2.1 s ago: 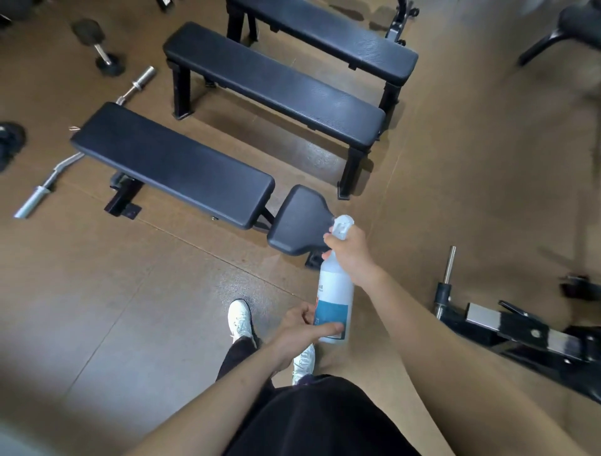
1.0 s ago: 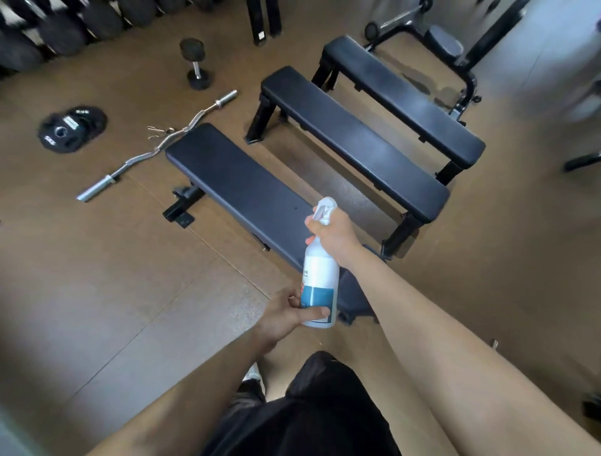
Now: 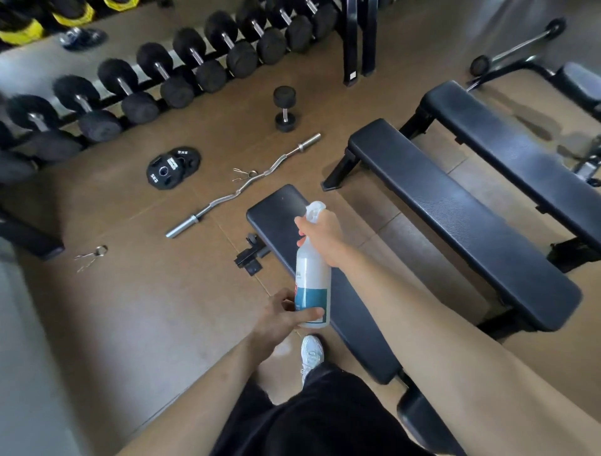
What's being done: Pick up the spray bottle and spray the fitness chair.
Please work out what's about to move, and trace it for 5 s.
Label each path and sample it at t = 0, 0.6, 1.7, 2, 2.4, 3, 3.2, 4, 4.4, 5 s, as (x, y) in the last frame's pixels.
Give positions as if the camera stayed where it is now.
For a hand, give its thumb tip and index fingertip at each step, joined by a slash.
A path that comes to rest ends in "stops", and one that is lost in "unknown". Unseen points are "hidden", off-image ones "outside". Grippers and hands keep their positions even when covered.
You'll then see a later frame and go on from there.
white spray bottle with teal label: (313, 271) (284, 301) outside outside outside (323, 401) (369, 452) outside outside outside
left hand: (322, 310)/(308, 299) (271, 347)/(271, 335) outside outside outside outside/(306, 433) outside outside outside outside
right hand: (299, 216)/(304, 218) (283, 247)/(294, 246) outside outside outside (327, 339)/(336, 335) (385, 383)/(385, 387) outside outside outside

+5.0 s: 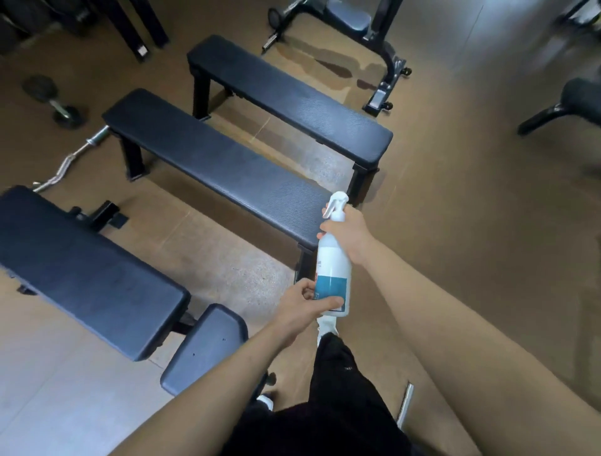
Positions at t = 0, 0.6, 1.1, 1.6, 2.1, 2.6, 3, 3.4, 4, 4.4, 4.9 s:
white spray bottle with teal label: (333, 260) (334, 177) (266, 136) (175, 102) (141, 75) (119, 60) (112, 73) (144, 96) (239, 140) (262, 172) (319, 238)
left hand: (341, 305)/(325, 295) (359, 197)/(337, 208) (291, 151)/(277, 162) (193, 119)/(185, 130) (154, 81)/(152, 105) (127, 66)/(123, 87) (112, 77)/(115, 100) (147, 108)/(145, 127) (260, 158)/(246, 175) (289, 189)/(273, 204) (348, 267)/(329, 273)
right hand: (322, 228)/(325, 217) (311, 153)/(313, 150) (241, 117)/(242, 114) (145, 83)/(152, 84) (115, 54)/(121, 56) (99, 41)/(106, 45) (98, 58)/(106, 59) (129, 76)/(133, 74) (214, 111)/(217, 110) (231, 151)/(234, 146) (288, 217)/(291, 210)

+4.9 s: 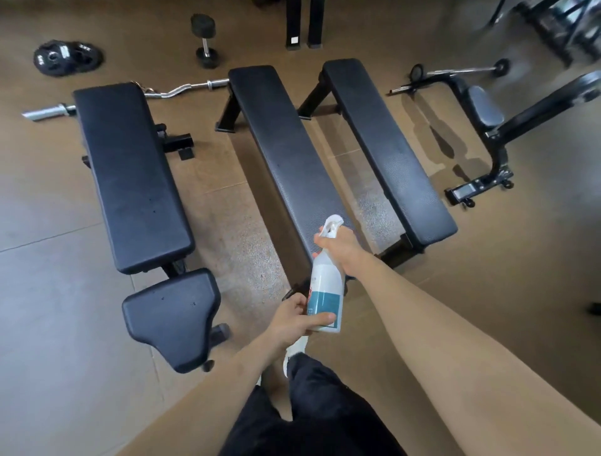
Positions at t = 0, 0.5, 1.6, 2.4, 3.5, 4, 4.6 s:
white spray bottle with teal label: (327, 277) (378, 308) (516, 267) (534, 226) (534, 213) (527, 169) (543, 109)
left hand: (334, 321)/(314, 314) (397, 352)/(368, 339) (530, 298)/(502, 293) (558, 248)/(532, 248) (562, 224)/(539, 233) (558, 177)/(535, 187) (564, 120)/(548, 129)
right hand: (313, 242)/(319, 237) (363, 271)/(368, 266) (505, 239)/(511, 238) (514, 200)/(517, 202) (507, 193)/(509, 194) (498, 152)/(501, 151) (521, 92)/(524, 92)

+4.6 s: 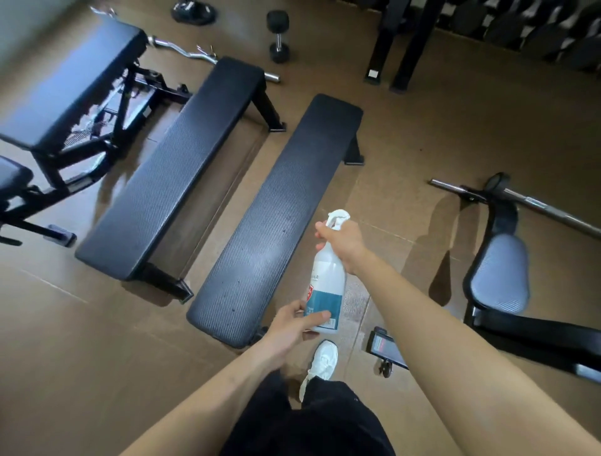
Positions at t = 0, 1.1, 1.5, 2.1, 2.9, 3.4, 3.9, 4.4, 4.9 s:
white spray bottle with teal label: (328, 276) (338, 124) (364, 96) (385, 86) (357, 139) (334, 160) (310, 176) (302, 219) (297, 213)
left hand: (328, 318)/(319, 314) (345, 139)/(340, 146) (377, 114)/(365, 120) (404, 93)/(390, 100) (379, 149)/(363, 158) (357, 164)/(338, 181) (328, 193)/(311, 198) (316, 245)/(300, 242) (305, 238)/(290, 234)
right hand: (317, 227)/(322, 230) (330, 92)/(334, 95) (341, 73)/(344, 70) (360, 69)/(362, 72) (334, 123)/(336, 117) (313, 144)/(313, 141) (290, 153)/(292, 148) (285, 179)/(290, 175) (291, 170)/(296, 169)

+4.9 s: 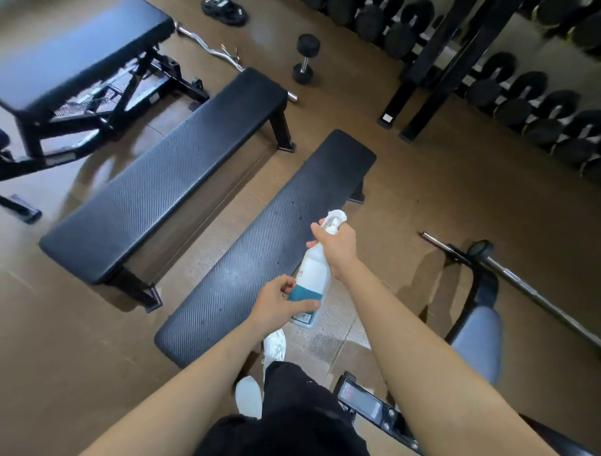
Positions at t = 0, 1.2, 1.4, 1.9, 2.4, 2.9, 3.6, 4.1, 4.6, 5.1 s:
white spray bottle with teal label: (313, 274) (58, 346) (1, 355) outside outside outside outside outside outside outside
left hand: (319, 305)/(300, 293) (42, 391)/(45, 374) outside outside outside outside outside outside outside outside
right hand: (315, 226)/(321, 227) (66, 290)/(70, 290) (14, 289)/(10, 302) outside outside outside outside outside outside outside

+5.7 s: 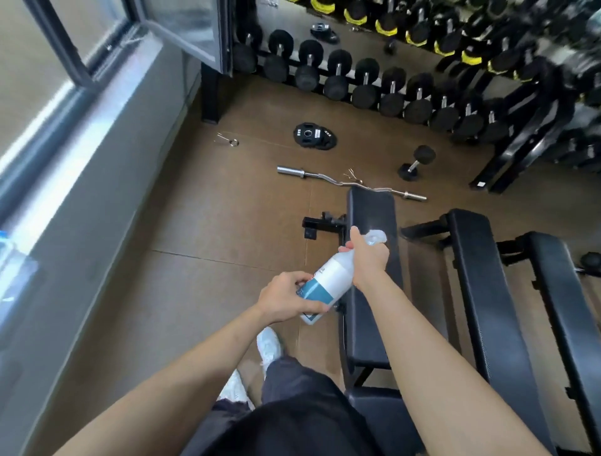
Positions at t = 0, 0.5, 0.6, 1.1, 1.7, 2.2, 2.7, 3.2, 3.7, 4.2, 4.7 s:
white spray bottle with teal label: (335, 277) (180, 235) (148, 239) outside outside outside outside stops
left hand: (329, 308)/(318, 286) (194, 266)/(174, 258) (170, 261)/(143, 258) outside outside outside outside outside outside outside outside
right hand: (353, 230)/(357, 239) (180, 244)/(187, 226) (142, 242)/(151, 224) outside outside outside outside outside outside outside outside

